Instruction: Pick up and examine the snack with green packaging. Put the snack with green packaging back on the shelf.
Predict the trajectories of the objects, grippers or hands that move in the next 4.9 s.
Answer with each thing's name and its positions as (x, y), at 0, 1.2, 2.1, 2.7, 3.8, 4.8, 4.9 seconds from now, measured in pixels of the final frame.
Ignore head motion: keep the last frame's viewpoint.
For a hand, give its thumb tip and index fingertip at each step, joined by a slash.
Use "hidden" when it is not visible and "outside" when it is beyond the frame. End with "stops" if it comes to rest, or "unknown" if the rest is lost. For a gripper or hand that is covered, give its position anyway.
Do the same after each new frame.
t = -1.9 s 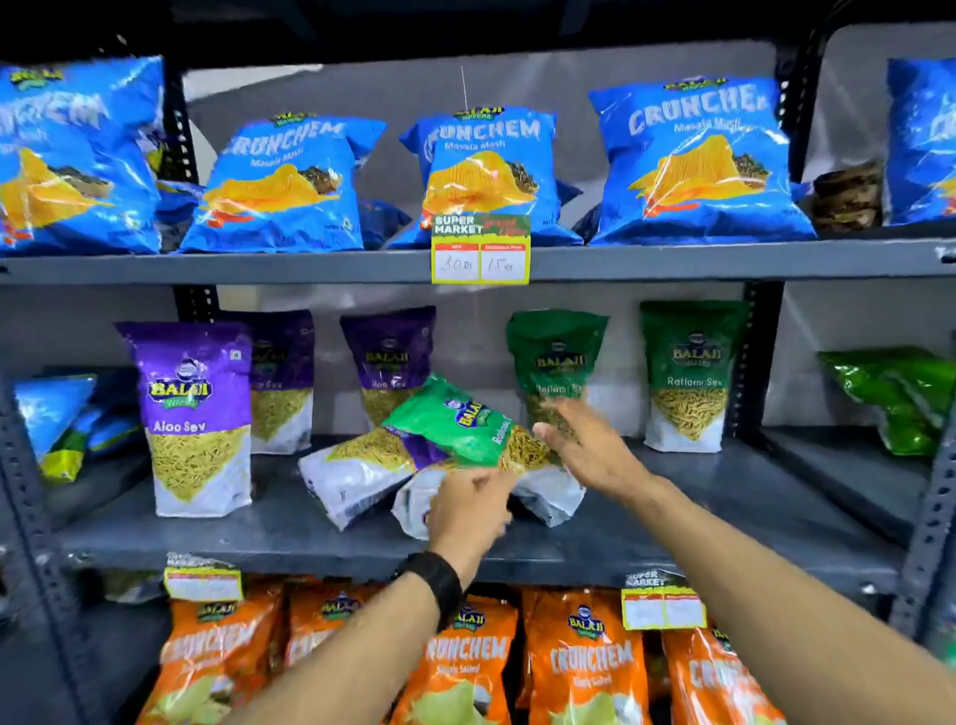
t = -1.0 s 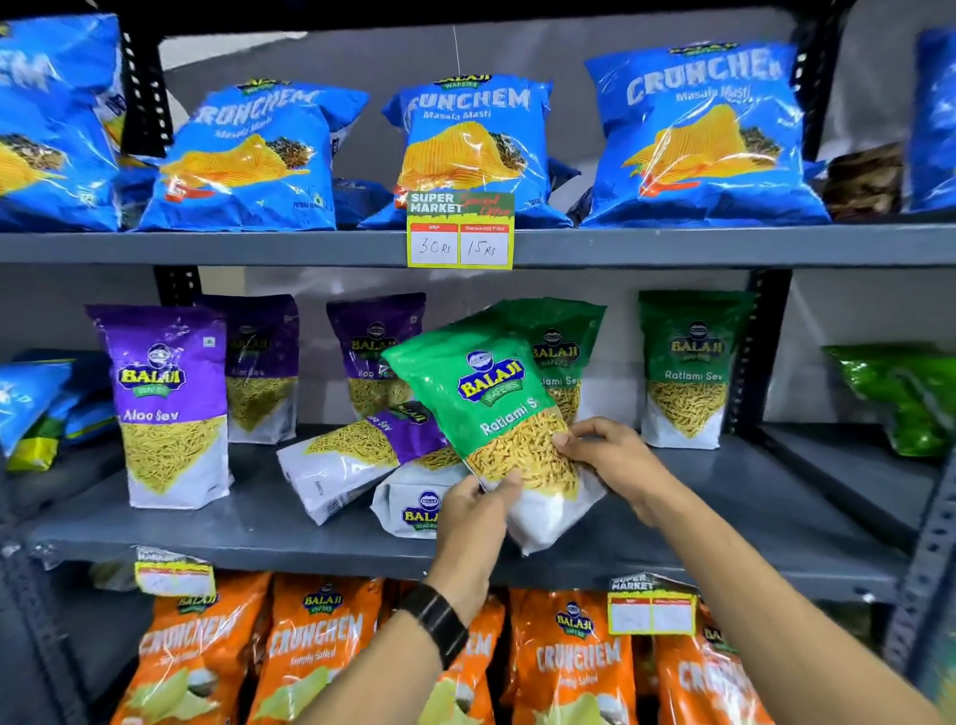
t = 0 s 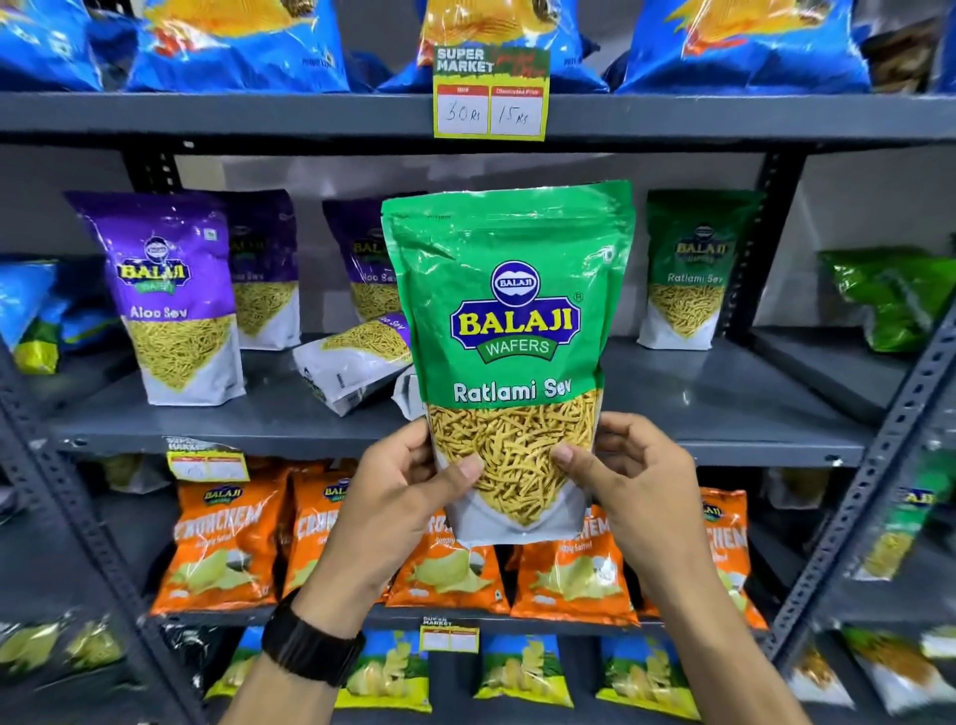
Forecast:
green Balaji Ratlami Sev pouch: (511, 362) (685, 301) (669, 293) stops
green Balaji Ratlami Sev pouch: (408, 392) (408, 392) (461, 390) (546, 404) (459, 373) (507, 304) (505, 301)
left hand: (473, 466)/(474, 431) (658, 356)/(653, 340) (423, 343)/(415, 380) (514, 410)/(519, 430) (434, 515)/(406, 438) (492, 393)/(465, 353) (487, 390)/(456, 343)
right hand: (558, 453)/(574, 432) (686, 358)/(699, 345) (458, 361)/(474, 381) (555, 395)/(585, 401) (506, 480)/(519, 421) (527, 376)/(545, 342) (528, 374)/(553, 342)

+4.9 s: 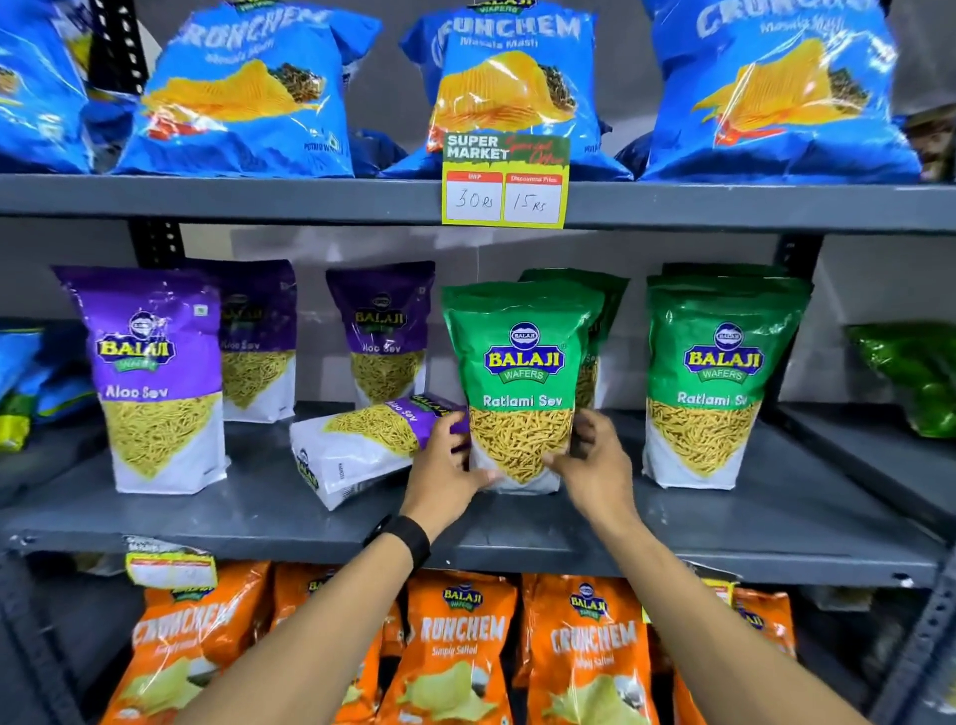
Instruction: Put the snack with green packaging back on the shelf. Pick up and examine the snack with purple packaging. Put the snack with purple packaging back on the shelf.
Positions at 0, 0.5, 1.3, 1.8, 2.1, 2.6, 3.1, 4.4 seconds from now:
green Balaji Ratlami Sev pouch: (521, 386) (501, 385) stops
purple Balaji Aloo Sev pouch: (369, 442) (375, 441) (325, 477) (361, 451) (343, 430) (372, 410) (371, 395) (341, 389)
left hand: (498, 479)/(464, 421) (367, 410)/(346, 419) (270, 509)/(278, 509) (295, 591)/(271, 523) (276, 555)/(259, 489) (340, 494)/(323, 456) (344, 492)/(332, 437) (306, 479)/(284, 418)
right hand: (543, 460)/(570, 423) (388, 450)/(401, 462) (319, 538)/(325, 513) (395, 587)/(421, 509) (376, 555)/(399, 482) (399, 496)/(417, 448) (375, 489)/(410, 436) (364, 471)/(389, 434)

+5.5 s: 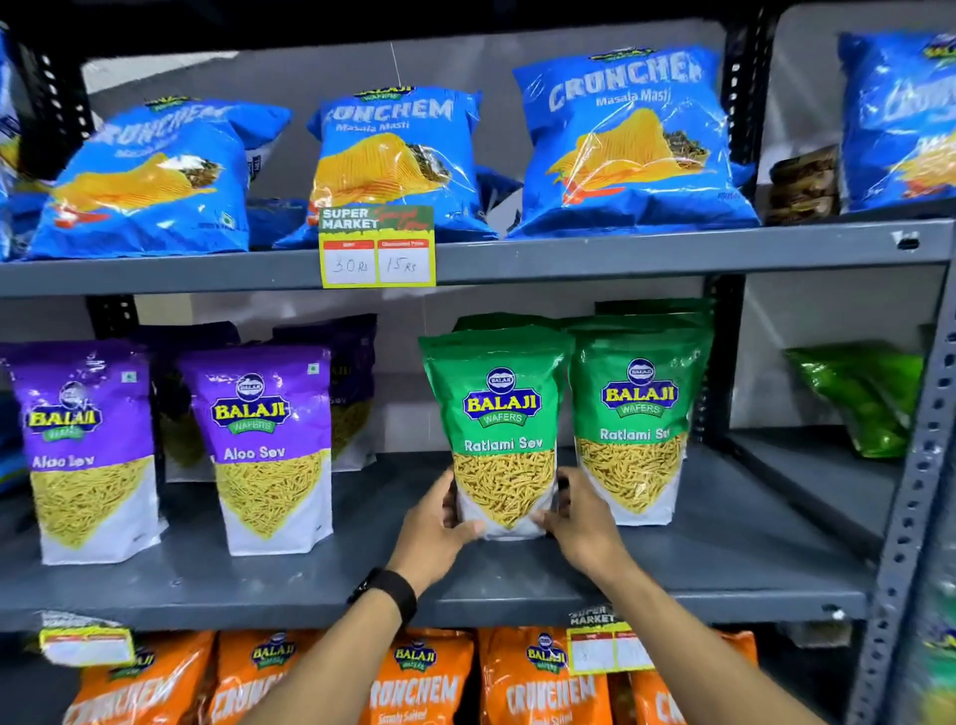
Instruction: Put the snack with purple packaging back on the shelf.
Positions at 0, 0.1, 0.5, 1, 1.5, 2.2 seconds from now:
green Balaji Ratlami Sev pouch: (635, 423) (635, 423) (635, 423) (635, 423) (654, 422) (711, 431)
left hand: (478, 530)/(478, 472) (481, 533)/(477, 471) (484, 528)/(478, 476) (502, 513)/(512, 478) (623, 487)/(612, 486) (673, 517)/(652, 461)
right hand: (534, 516)/(548, 485) (535, 516)/(551, 487) (534, 515)/(553, 485) (655, 497)/(680, 472) (661, 504)/(681, 461) (717, 512)/(738, 462)

